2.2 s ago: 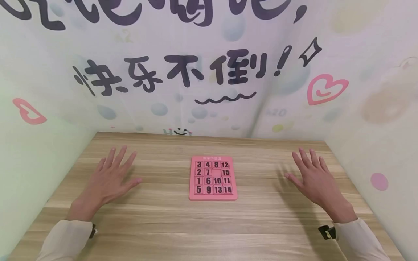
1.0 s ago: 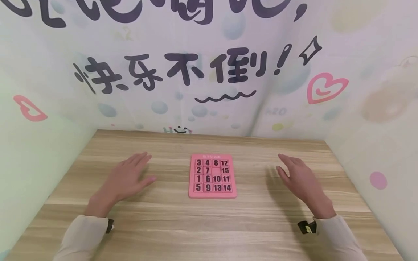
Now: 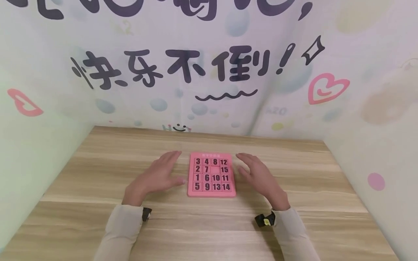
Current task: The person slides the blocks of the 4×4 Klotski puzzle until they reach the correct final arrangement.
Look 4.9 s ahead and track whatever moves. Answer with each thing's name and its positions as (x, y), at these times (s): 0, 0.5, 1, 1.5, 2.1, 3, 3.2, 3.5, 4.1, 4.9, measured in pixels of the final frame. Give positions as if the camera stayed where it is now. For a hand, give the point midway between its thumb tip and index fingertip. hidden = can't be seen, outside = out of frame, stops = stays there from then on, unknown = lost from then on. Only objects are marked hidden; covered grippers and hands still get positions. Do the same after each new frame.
left hand: (182, 165) (190, 171) (191, 173) (194, 176) stops
right hand: (236, 161) (223, 162) (217, 164) (209, 172) (209, 176) (207, 178) (208, 178) (208, 178) (210, 178) (214, 177)

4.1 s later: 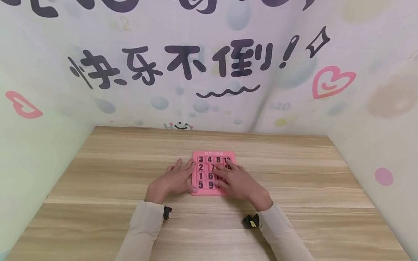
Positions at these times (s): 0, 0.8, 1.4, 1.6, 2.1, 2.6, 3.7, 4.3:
pink number 6 tile: (210, 176) (210, 176) (210, 176) (210, 176) (210, 176) (210, 176) (210, 168) (210, 167)
right hand: (213, 177) (217, 176) (220, 175) (220, 175) (213, 182) (211, 186) (209, 179) (211, 177)

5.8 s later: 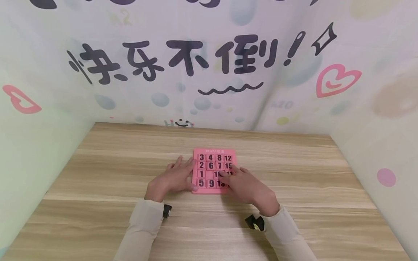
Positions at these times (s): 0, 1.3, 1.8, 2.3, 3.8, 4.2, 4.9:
pink number 11 tile: (229, 174) hidden hidden hidden (226, 175) (222, 175) (220, 174)

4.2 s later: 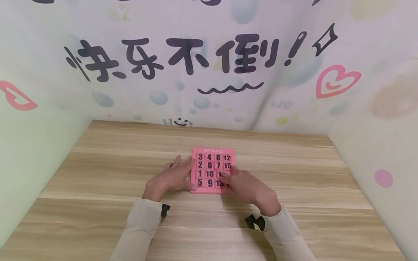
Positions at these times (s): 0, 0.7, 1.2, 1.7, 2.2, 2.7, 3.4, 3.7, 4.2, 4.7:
right hand: (219, 184) (216, 185) (224, 176) (225, 170) (225, 171) (227, 174) (229, 178) (230, 178) (228, 164) (225, 164)

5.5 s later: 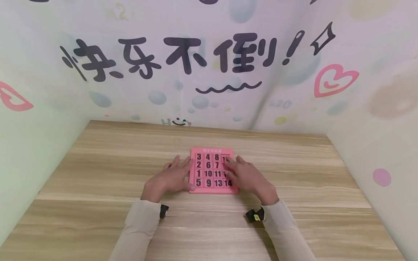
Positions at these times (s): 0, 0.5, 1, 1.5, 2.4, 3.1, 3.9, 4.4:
right hand: (224, 166) (224, 169) (224, 171) (224, 172) (224, 172) (216, 166) (209, 165) (209, 165)

